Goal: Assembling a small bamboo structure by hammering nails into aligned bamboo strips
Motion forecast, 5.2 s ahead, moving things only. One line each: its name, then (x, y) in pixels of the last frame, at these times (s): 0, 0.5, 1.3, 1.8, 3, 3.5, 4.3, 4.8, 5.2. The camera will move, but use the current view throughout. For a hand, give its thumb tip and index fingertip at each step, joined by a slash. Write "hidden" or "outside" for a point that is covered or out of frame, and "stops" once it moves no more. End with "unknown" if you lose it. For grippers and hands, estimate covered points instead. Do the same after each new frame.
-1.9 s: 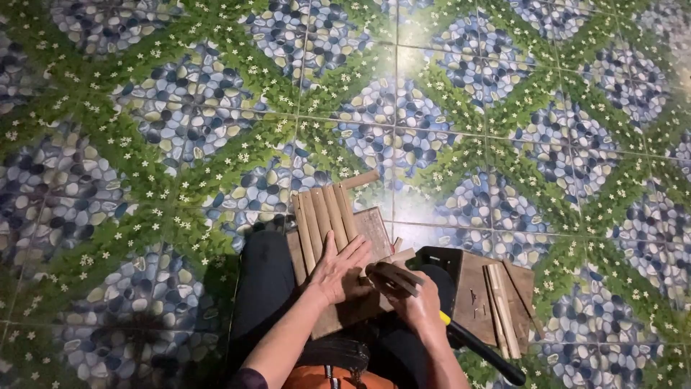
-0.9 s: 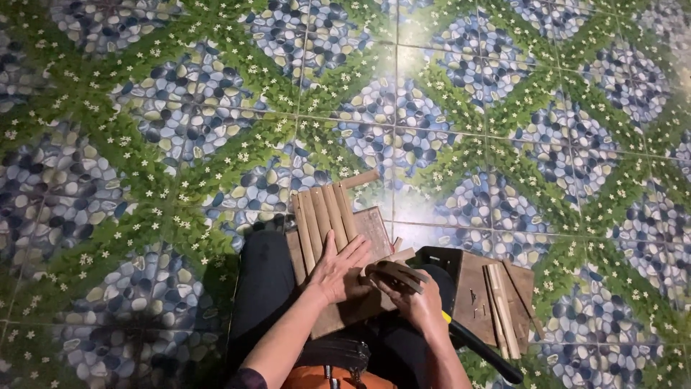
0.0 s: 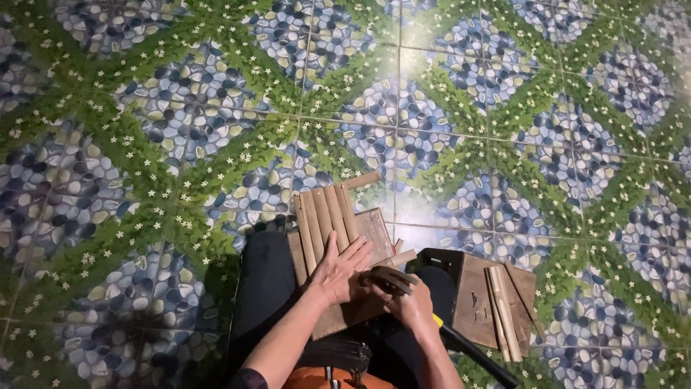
right hand: (372, 286)/(372, 275) (371, 287)/(371, 278) (386, 283)/(377, 274) (374, 283)/(378, 277) stops

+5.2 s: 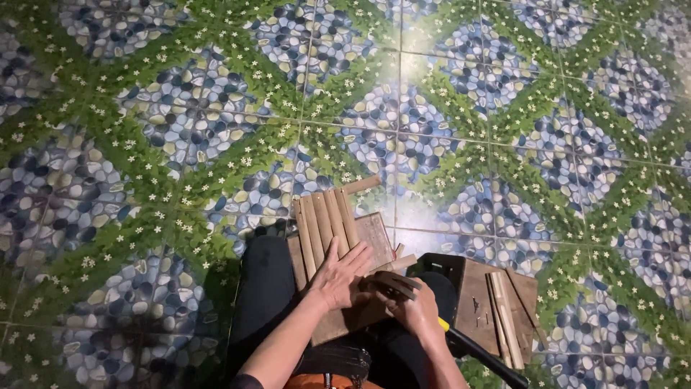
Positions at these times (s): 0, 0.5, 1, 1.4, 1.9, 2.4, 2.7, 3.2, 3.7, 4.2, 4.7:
left hand: (375, 293)/(376, 259) (371, 291)/(377, 259) (374, 292)/(378, 258) (374, 295)/(377, 259) (375, 297)/(380, 258) (342, 272)/(369, 250) (373, 292)/(377, 259) (373, 292)/(377, 260) (365, 290)/(375, 259) (375, 261)/(379, 229) (364, 257)/(379, 230)
right hand: (378, 291)/(377, 277) (375, 292)/(376, 277) (375, 291)/(374, 280) (382, 295)/(383, 273) (380, 289)/(380, 277) (380, 290)/(383, 272) (372, 291)/(371, 279) (379, 292)/(378, 283) (376, 287)/(381, 283) (376, 287)/(390, 295) (369, 282)/(378, 286)

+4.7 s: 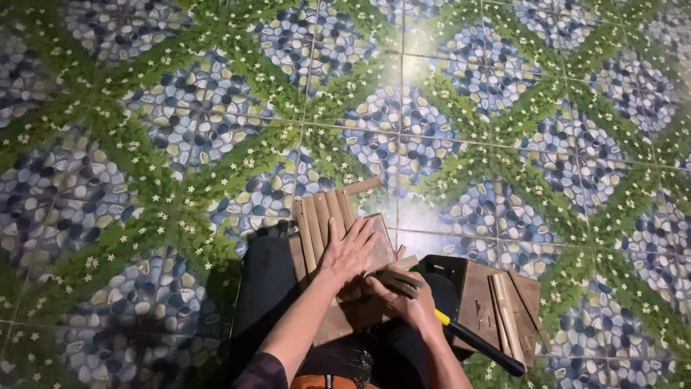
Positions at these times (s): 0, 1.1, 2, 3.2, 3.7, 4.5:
right hand: (369, 282)/(379, 286) (371, 284)/(383, 290) (375, 289)/(392, 299) (366, 285)/(384, 297) (367, 283)/(387, 295) (362, 285)/(379, 294)

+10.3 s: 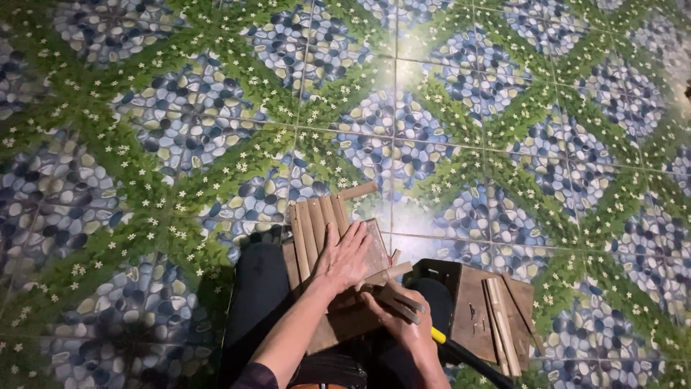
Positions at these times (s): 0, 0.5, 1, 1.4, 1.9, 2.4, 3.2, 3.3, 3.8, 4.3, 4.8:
left hand: (367, 265)/(373, 234) (364, 264)/(373, 234) (365, 265)/(372, 234) (366, 265)/(374, 234) (369, 264)/(375, 236) (384, 266)/(396, 240) (386, 263)/(394, 240) stops

